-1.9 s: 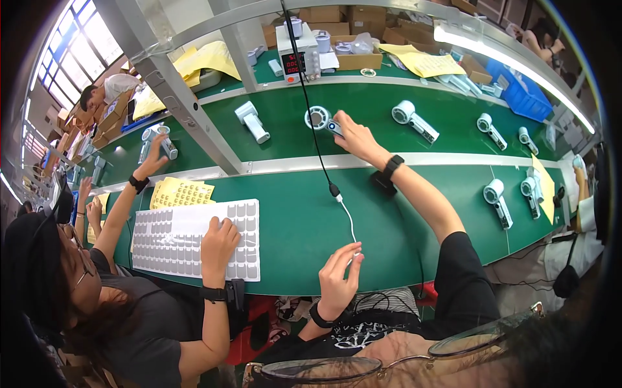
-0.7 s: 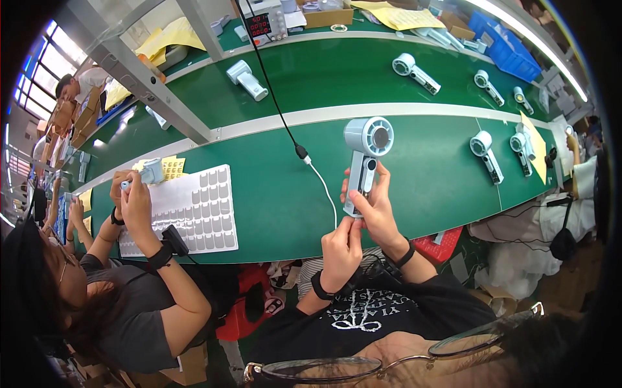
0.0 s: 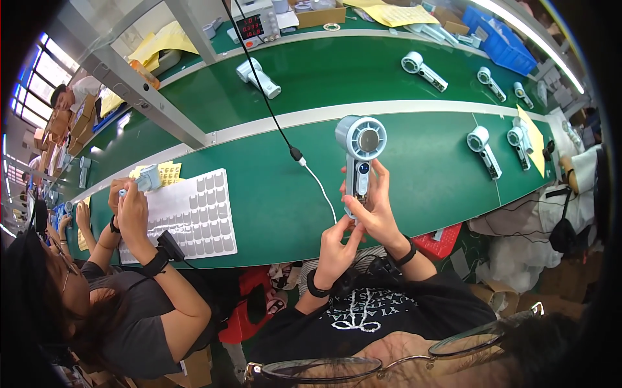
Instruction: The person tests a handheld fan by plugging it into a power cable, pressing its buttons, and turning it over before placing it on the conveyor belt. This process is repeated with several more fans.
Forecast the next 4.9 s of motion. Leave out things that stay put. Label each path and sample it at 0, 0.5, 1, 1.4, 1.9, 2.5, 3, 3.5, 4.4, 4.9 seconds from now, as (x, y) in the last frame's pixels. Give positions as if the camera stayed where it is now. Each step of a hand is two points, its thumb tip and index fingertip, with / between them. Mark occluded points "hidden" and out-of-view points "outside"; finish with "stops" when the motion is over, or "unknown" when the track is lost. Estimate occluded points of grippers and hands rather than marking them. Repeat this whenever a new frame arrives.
white power cable: (324, 192) (322, 186) (324, 182) (322, 180) (318, 177) (317, 177) (323, 184) (331, 188) (324, 179) (324, 180)
light blue handheld fan: (360, 163) (361, 170) (362, 174) (356, 173) (372, 49) (389, 51) stops
light blue handheld fan: (259, 78) (259, 78) (259, 78) (259, 78) (259, 78) (308, 58) (343, 130) (363, 161) (353, 165) (356, 165)
left hand: (361, 224)/(361, 225) (359, 230)/(359, 221) (356, 226)/(355, 220) (353, 223)/(350, 218) (330, 217)/(327, 216) (329, 216)/(327, 215) (351, 221)/(351, 221) (366, 223)/(366, 223) (350, 218)/(352, 223) (353, 224)/(355, 225)
right hand: (348, 198)/(369, 154) (346, 210)/(382, 156) (366, 167)/(381, 126) (359, 155)/(370, 129) (377, 59)/(376, 43) (327, 78)/(331, 59) (354, 160)/(356, 124) (373, 182)/(361, 158) (343, 198)/(358, 159) (345, 204)/(361, 160)

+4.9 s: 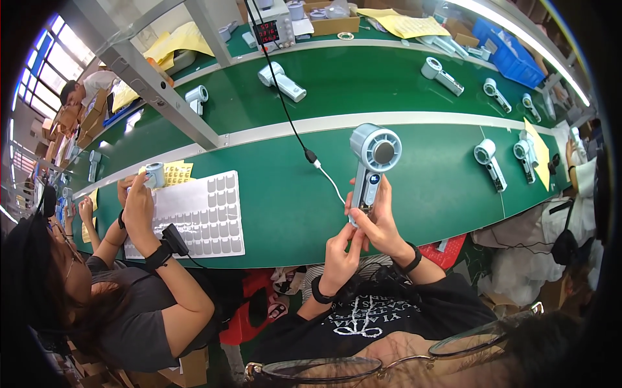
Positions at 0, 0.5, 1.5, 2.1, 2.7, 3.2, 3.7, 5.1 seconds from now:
white power cable: (334, 186) (335, 186) (332, 188) (333, 185) (342, 195) (335, 191) (334, 196) (336, 200)
light blue handheld fan: (369, 172) (372, 178) (400, 44) (467, 77) stops
light blue handheld fan: (282, 81) (282, 81) (282, 81) (318, 75) (378, 185) (370, 186) (375, 182) (391, 179)
left hand: (361, 230)/(363, 232) (361, 235)/(361, 227) (327, 229)/(324, 227) (331, 227)/(329, 227) (365, 238)/(365, 238) (364, 232)/(367, 236) (356, 230)/(361, 238) (371, 245)/(370, 243)
right hand: (354, 210)/(372, 168) (354, 227)/(374, 172) (401, 70)/(401, 52) (340, 101)/(345, 83) (368, 202)/(362, 170) (372, 194)/(361, 177) (352, 211)/(360, 185) (382, 197)/(378, 174)

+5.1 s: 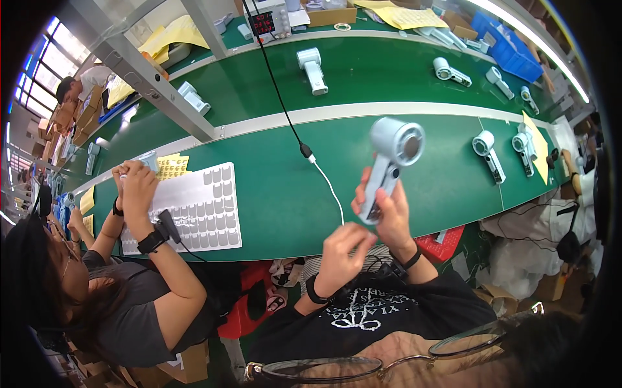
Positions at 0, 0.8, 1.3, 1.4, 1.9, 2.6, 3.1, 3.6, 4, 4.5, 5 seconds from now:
white power cable: (332, 191) (328, 181) (330, 184) (331, 183) (334, 187) (331, 185) (332, 187) (330, 185) (330, 186) (324, 179) (324, 175)
light blue handheld fan: (387, 167) (485, 82) stops
light blue handheld fan: (312, 70) (312, 70) (334, 78) (342, 94) (377, 165) (369, 165) (366, 169) (363, 174) (361, 173) (443, 79) (421, 67)
left hand: (368, 236)/(367, 234) (342, 222)/(340, 224) (345, 223)/(344, 227) (350, 224)/(349, 227) (365, 220)/(366, 223) (353, 220)/(353, 226) (357, 229)/(356, 232) (358, 232)/(356, 225) (358, 230)/(357, 226) (346, 227)/(342, 225) (342, 218)/(338, 216)
right hand: (378, 187)/(374, 165) (341, 70)/(354, 52) (349, 105)/(352, 80) (353, 128)/(354, 102) (372, 182)/(360, 170) (355, 192)/(359, 170) (350, 203)/(360, 166) (350, 207)/(358, 169) (353, 196)/(398, 148) (440, 95)/(485, 63) (344, 69)/(345, 47)

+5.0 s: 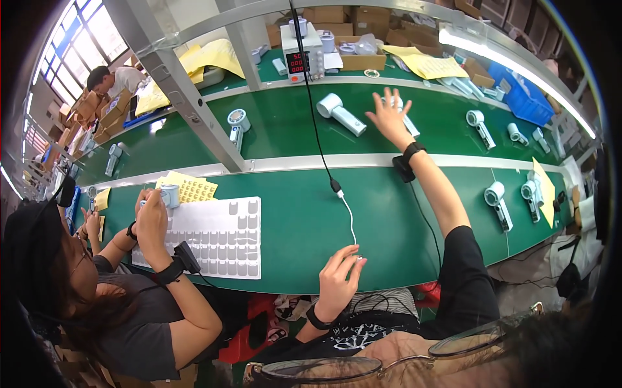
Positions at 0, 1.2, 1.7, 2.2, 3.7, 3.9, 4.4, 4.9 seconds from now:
white power cable: (351, 218) (361, 226) (349, 236) (352, 236) (351, 231) (349, 230) (349, 225) (348, 224)
light blue handheld fan: (340, 113) (404, 223) (404, 224) (408, 224) (397, 220) (434, 173) (406, 108) (409, 108)
left hand: (363, 260)/(359, 258) (384, 267)/(387, 269) (375, 267)/(376, 273) (380, 273)/(384, 273) (377, 276)/(379, 273) (369, 275)/(371, 272) (360, 265)/(361, 264) (355, 259)/(356, 260)
right hand: (375, 116)/(378, 94) (396, 230)/(376, 208) (372, 246)/(378, 223) (376, 250)/(380, 225) (405, 227)/(402, 196) (430, 187)/(437, 154) (403, 121)/(414, 108) (409, 122)/(418, 109)

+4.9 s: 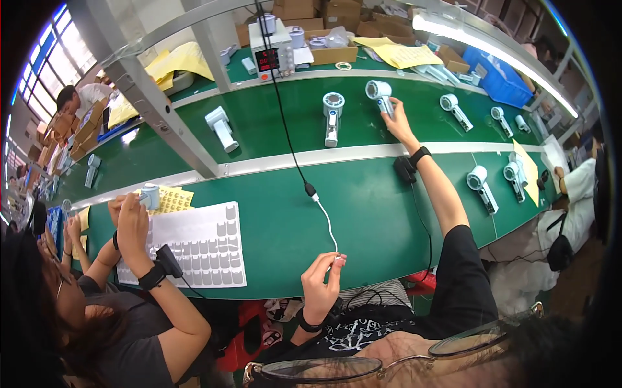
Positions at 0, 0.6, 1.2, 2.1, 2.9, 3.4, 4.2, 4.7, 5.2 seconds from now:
light blue handheld fan: (382, 98) (384, 100) (470, 123) stops
light blue handheld fan: (332, 116) (332, 116) (338, 144) (361, 230) (384, 215) (385, 215) (378, 219) (397, 213) (401, 102)
left hand: (339, 259)/(340, 259) (338, 260)/(338, 260) (348, 260)/(350, 261) (354, 258)/(354, 257) (369, 257)/(369, 259) (369, 263)/(371, 264) (366, 268)/(366, 264) (367, 261)/(364, 257) (348, 261)/(343, 257)
right hand: (382, 112)/(391, 98) (371, 115)/(383, 99) (346, 149)/(350, 129) (373, 241)/(353, 228) (379, 226)/(361, 207) (372, 239)/(367, 218) (363, 236)/(413, 179) (378, 216)/(428, 177) (394, 109)/(398, 86)

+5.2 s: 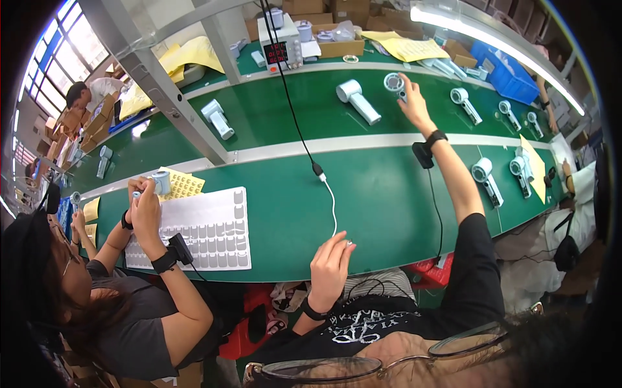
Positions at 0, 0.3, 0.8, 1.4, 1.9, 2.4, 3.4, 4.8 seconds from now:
white power cable: (333, 206) (332, 202) (334, 208) (353, 209) (333, 218) (334, 217) (334, 212) (332, 210)
light blue handheld fan: (397, 87) (417, 98) stops
light blue handheld fan: (358, 101) (358, 101) (366, 117) (385, 184) (383, 188) (382, 192) (381, 195) (390, 99)
light blue handheld fan: (218, 118) (218, 118) (218, 118) (218, 118) (218, 118) (218, 118) (218, 118) (343, 140)
left hand: (349, 246)/(345, 241) (345, 243)/(341, 239) (349, 245)/(348, 244) (379, 248)/(381, 249) (370, 245)/(371, 248) (371, 250)/(368, 248) (366, 249)/(363, 243) (356, 247)/(353, 244)
right hand: (397, 99)/(401, 77) (374, 103)/(374, 82) (375, 139)/(378, 119) (393, 204)/(369, 182) (365, 224)/(368, 186) (364, 227)/(370, 185) (376, 204)/(418, 162) (354, 164)/(350, 142)

